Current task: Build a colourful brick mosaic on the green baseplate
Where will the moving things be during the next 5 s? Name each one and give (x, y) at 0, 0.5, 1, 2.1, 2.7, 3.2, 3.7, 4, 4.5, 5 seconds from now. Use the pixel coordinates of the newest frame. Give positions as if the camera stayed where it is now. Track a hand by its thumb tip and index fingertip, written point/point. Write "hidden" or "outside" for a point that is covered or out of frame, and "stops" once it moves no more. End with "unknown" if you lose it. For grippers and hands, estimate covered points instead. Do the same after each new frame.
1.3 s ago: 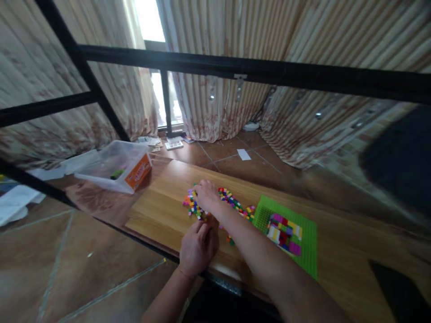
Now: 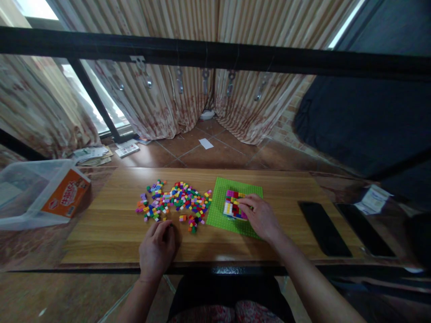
small blue brick: hidden hidden hidden hidden hidden (196, 211) (220, 215) (210, 231) hidden hidden
small yellow-green brick: hidden hidden hidden hidden hidden hidden hidden (214, 231) (247, 212) (239, 205)
left hand: (172, 228)/(173, 223) (172, 228)/(173, 223) (172, 228)/(172, 223) (172, 229)/(173, 225) (171, 230)/(174, 226) (171, 229)/(173, 224) (171, 229)/(170, 222) (205, 236)/(206, 227) (217, 246)/(217, 244) (213, 247)/(214, 245)
right hand: (239, 203)/(235, 205) (235, 203)/(233, 206) (251, 196)/(251, 191) (242, 202)/(243, 193) (191, 209)/(193, 211) (201, 211)/(197, 215) (224, 218)/(223, 219) (216, 233)/(212, 236) (248, 213)/(243, 211) (245, 207)/(237, 209)

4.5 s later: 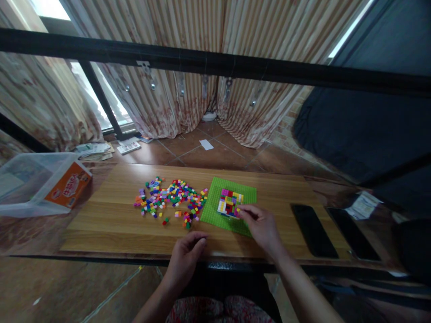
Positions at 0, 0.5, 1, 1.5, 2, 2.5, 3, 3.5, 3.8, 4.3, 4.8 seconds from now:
small yellow-green brick: (238, 210) (232, 204) (237, 198) (234, 204) (232, 210) (228, 218) (241, 212) (234, 205) stops
right hand: (239, 212)/(235, 210) (238, 206)/(230, 207) (238, 200)/(238, 199) (235, 206)/(233, 207) (234, 208)/(232, 211) (230, 215)/(229, 217) (245, 210)/(245, 209) (236, 205)/(234, 204) (234, 203)/(231, 202) (236, 203)/(232, 197) (236, 202)/(240, 197)

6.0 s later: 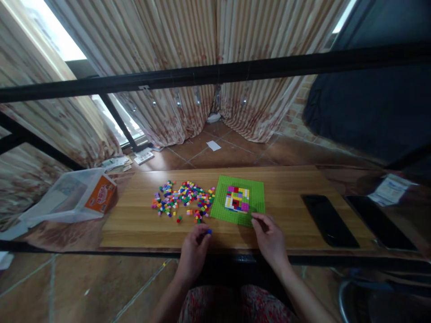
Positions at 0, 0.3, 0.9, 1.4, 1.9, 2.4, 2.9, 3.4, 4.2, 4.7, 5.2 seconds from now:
small blue brick: (209, 231) (196, 228) (223, 206) (237, 200) stops
left hand: (211, 236)/(210, 231) (197, 232)/(197, 229) (223, 207)/(228, 207) (235, 198)/(239, 199) (231, 199)/(235, 197) (233, 198)/(236, 198) (188, 212)/(191, 209) (195, 218)/(199, 214) (198, 225)/(202, 219) (196, 222)/(202, 220) (204, 213)/(205, 211)
right hand: (255, 221)/(252, 218) (256, 226)/(252, 223) (263, 216)/(258, 214) (264, 215)/(258, 214) (263, 215)/(258, 214) (261, 216)/(256, 215) (257, 219)/(256, 215) stops

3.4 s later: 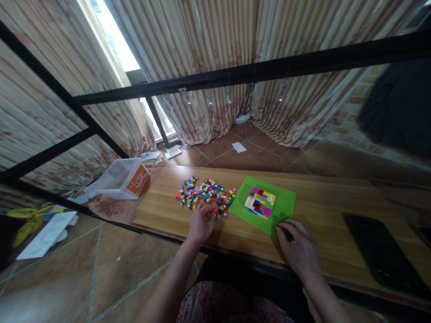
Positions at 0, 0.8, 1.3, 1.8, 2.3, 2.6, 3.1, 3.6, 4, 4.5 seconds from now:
left hand: (213, 213)/(217, 211) (215, 221)/(220, 216) (213, 218)/(219, 217) (223, 211)/(224, 209) (222, 208)/(224, 210) (239, 206)/(242, 208) (257, 203)/(262, 204) (260, 200)/(265, 202) (262, 200)/(263, 204) (257, 200)/(263, 197)

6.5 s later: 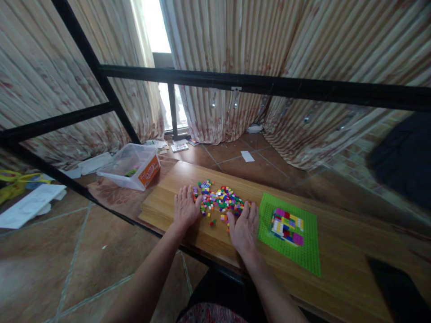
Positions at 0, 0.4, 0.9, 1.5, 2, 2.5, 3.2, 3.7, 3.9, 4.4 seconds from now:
pile of loose colourful bricks: (220, 200) (219, 194) (219, 203) (217, 209) (216, 216) (217, 212) stops
left hand: (200, 197)/(190, 188) (211, 197)/(207, 189) (203, 180)/(203, 175) (219, 186)/(222, 190) (214, 194)/(219, 195) (185, 193)/(186, 188) stops
right hand: (229, 213)/(245, 201) (217, 204)/(227, 193) (242, 186)/(240, 185) (225, 189)/(219, 188) (224, 197)/(222, 195) (245, 208)/(240, 202) (242, 218)/(237, 217) (250, 225)/(244, 218) (248, 227)/(243, 223) (243, 224)/(240, 223)

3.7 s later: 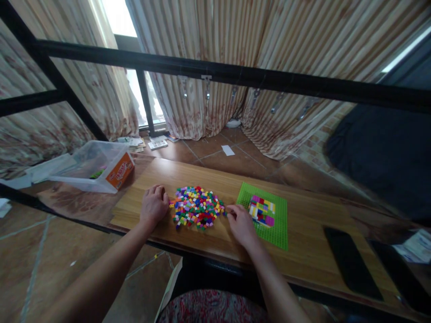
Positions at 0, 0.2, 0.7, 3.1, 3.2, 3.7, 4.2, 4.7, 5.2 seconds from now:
small dark green brick: (226, 212) (225, 214) (222, 213) (268, 216) hidden hidden hidden hidden hidden
small yellow brick: hidden hidden hidden hidden hidden hidden (220, 202) (221, 206) (264, 217)
right hand: (230, 215)/(224, 210) (228, 218)/(224, 214) (224, 215)/(221, 215) (271, 217)/(273, 216) (267, 219)/(266, 217) (226, 204)/(220, 202) (222, 205)/(218, 203) (224, 209)/(219, 207) (268, 220)/(265, 218)

